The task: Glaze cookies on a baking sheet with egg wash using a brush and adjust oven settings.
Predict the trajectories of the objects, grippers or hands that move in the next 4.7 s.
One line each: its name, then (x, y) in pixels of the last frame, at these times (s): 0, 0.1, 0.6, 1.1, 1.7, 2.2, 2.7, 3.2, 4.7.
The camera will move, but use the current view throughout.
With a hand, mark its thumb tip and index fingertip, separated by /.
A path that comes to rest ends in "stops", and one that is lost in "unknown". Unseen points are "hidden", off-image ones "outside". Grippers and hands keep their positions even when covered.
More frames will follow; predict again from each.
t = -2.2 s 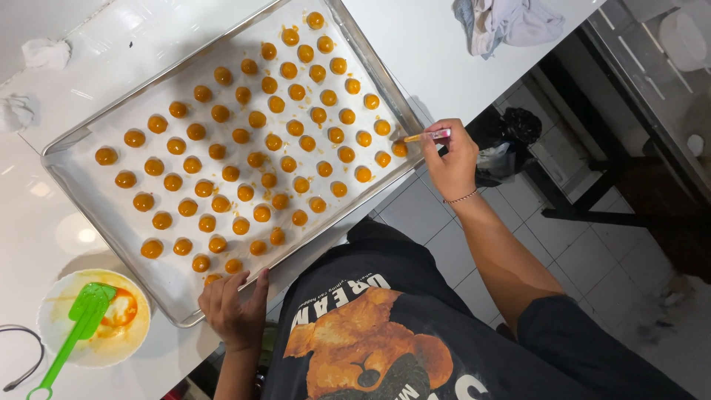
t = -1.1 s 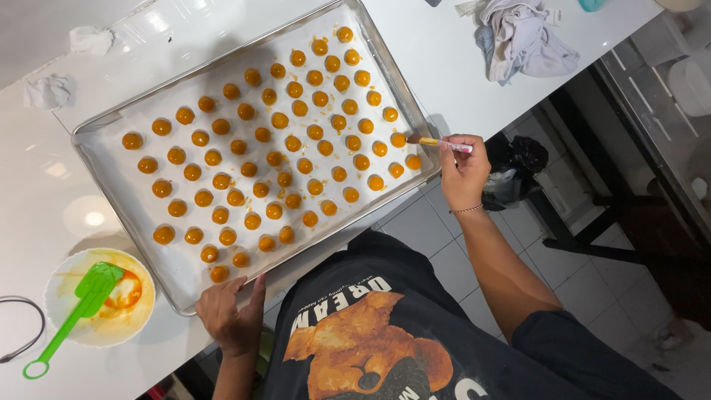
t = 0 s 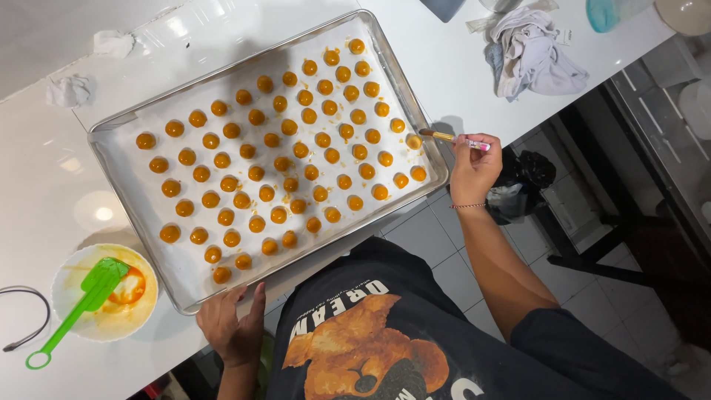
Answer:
small brush with pink handle: (454, 139) (449, 144) (436, 160) (452, 167) (427, 134) (437, 124) (445, 138) (439, 132) (131, 273)
green plastic spatula: (82, 307) (82, 307) (82, 307) (82, 307) (82, 307) (82, 307) (82, 307) (82, 307) (20, 356)
left hand: (260, 285)/(246, 292) (260, 284)/(246, 291) (258, 282)/(242, 289) (257, 285)/(242, 292) (261, 290)/(246, 298) (256, 289)/(243, 298) (231, 317)/(222, 330) (221, 317)/(211, 331) outside
right hand: (462, 138)/(468, 139) (457, 143)/(463, 144) (444, 159)/(450, 159) (461, 162)/(465, 166) (435, 135)/(440, 133) (447, 125)/(454, 129) (455, 129)/(458, 138) (451, 125)/(455, 134) (126, 267)/(136, 261)

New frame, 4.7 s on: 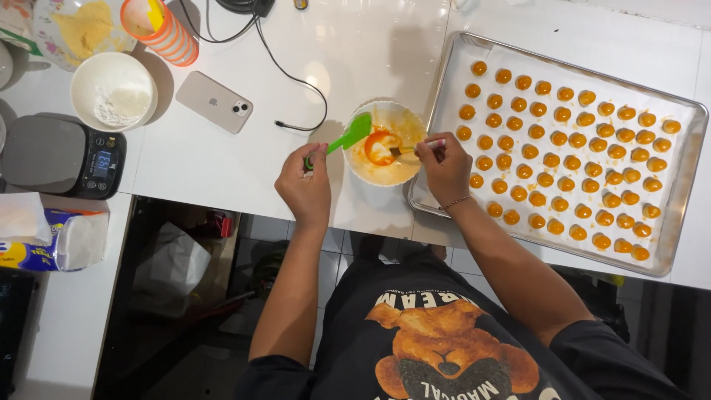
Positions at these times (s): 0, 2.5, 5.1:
small brush with pink handle: (418, 148) (700, 222) (695, 185)
green plastic spatula: (340, 141) (400, 156) (400, 156)
right hand: (423, 142)/(429, 144) (707, 221)/outside (700, 184)/outside

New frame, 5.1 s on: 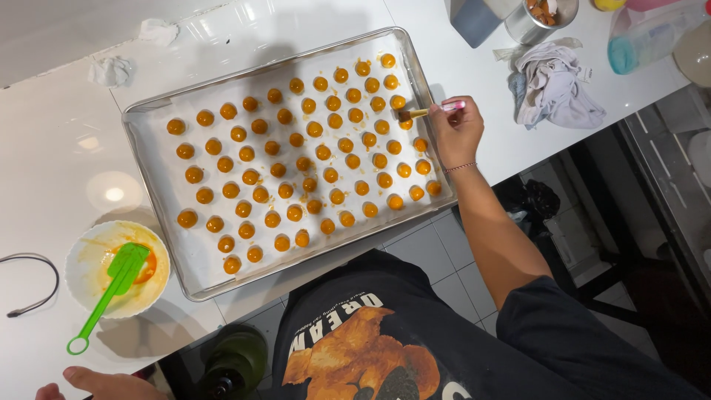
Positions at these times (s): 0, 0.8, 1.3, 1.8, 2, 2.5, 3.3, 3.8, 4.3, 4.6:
small brush with pink handle: (431, 110) (441, 109) (443, 103) (246, 203) (163, 249) (145, 263) (337, 181) (426, 120) stops
green plastic spatula: (112, 291) (112, 291) (112, 291) (128, 281) (81, 301) (39, 328) (102, 301) stops
right hand: (434, 107)/(443, 105) (443, 105)/(452, 105) (450, 94)/(458, 108) (251, 199)/(254, 192) (166, 250)/(162, 245) (148, 267)/(152, 263) (356, 175)/(355, 172) (432, 120)/(439, 118) stops

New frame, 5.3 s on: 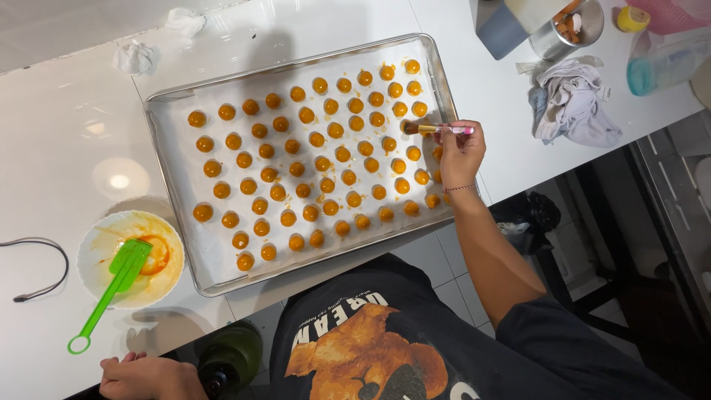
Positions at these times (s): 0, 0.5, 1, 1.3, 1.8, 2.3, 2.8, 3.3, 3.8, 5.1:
small brush with pink handle: (439, 129) (450, 133) (454, 124) (450, 103) (455, 103) (460, 105) (467, 98) (451, 110) (444, 87) (138, 271)
green plastic spatula: (113, 289) (113, 289) (113, 289) (113, 289) (113, 289) (113, 289) (113, 289) (113, 289) (113, 289) (62, 304)
left hand: (108, 366)/(129, 362) (104, 369)/(122, 364) (97, 370)/(116, 366) (103, 376)/(120, 369) (106, 382)/(128, 373) (112, 359)/(128, 352) (117, 368)/(132, 359) (112, 375)/(125, 364) (110, 380)/(126, 372) (23, 349)/(26, 348)
right hand: (447, 127)/(452, 126) (459, 134)/(465, 131) (464, 123)/(471, 124) (460, 100)/(467, 100) (466, 98)/(470, 100) (471, 102)/(475, 101) (468, 100)/(473, 97) (451, 109)/(457, 105) (448, 82)/(453, 84) (136, 273)/(139, 268)

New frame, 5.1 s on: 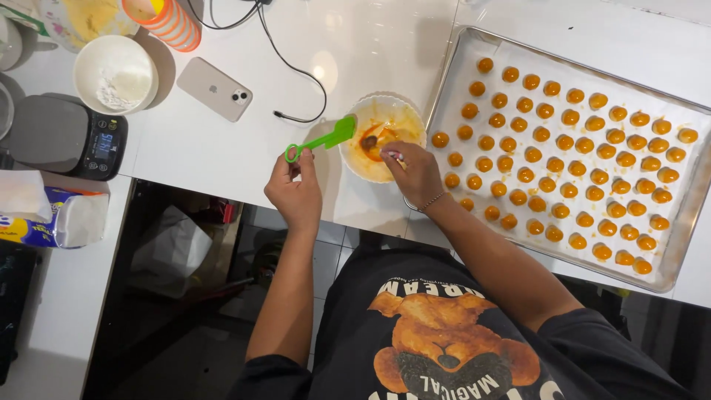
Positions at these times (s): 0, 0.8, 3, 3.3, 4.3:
small brush with pink handle: (386, 152) (416, 149) outside outside outside
green plastic spatula: (324, 139) (333, 146) (351, 149) stops
left hand: (304, 152)/(304, 153) (313, 157)/(315, 160) (441, 337)/(446, 333) (461, 327)/(468, 326) (527, 318)/(537, 308)
right hand: (384, 153)/(386, 150) (432, 141)/(431, 147) outside outside outside

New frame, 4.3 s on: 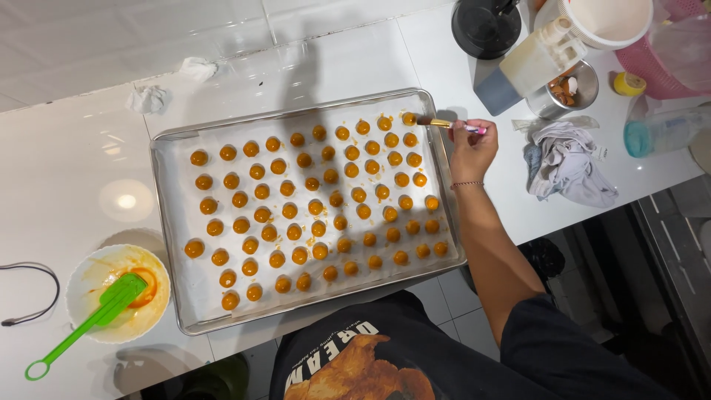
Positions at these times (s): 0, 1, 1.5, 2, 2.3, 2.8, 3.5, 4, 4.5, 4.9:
small brush with pink handle: (451, 126) (451, 119) (422, 125) (436, 125) (430, 137) (434, 135) (427, 133) (454, 123) (434, 118) (442, 118)
left hand: (378, 356)/(385, 337) (371, 359)/(385, 334) (372, 339)/(386, 332) (376, 355)/(384, 332) (364, 355)/(386, 334) (369, 351)/(386, 332) (374, 356)/(385, 333) (367, 358)/(384, 330) (366, 360)/(381, 327) (355, 360)/(375, 337)
right hand: (460, 121)/(468, 125) (460, 114)/(467, 118) (435, 136)/(429, 135) (442, 138)/(440, 135) (435, 150)/(433, 145) (440, 150)/(433, 150) (441, 147)/(434, 155) (457, 125)/(471, 118) (439, 116)/(445, 102) (449, 116)/(458, 98)

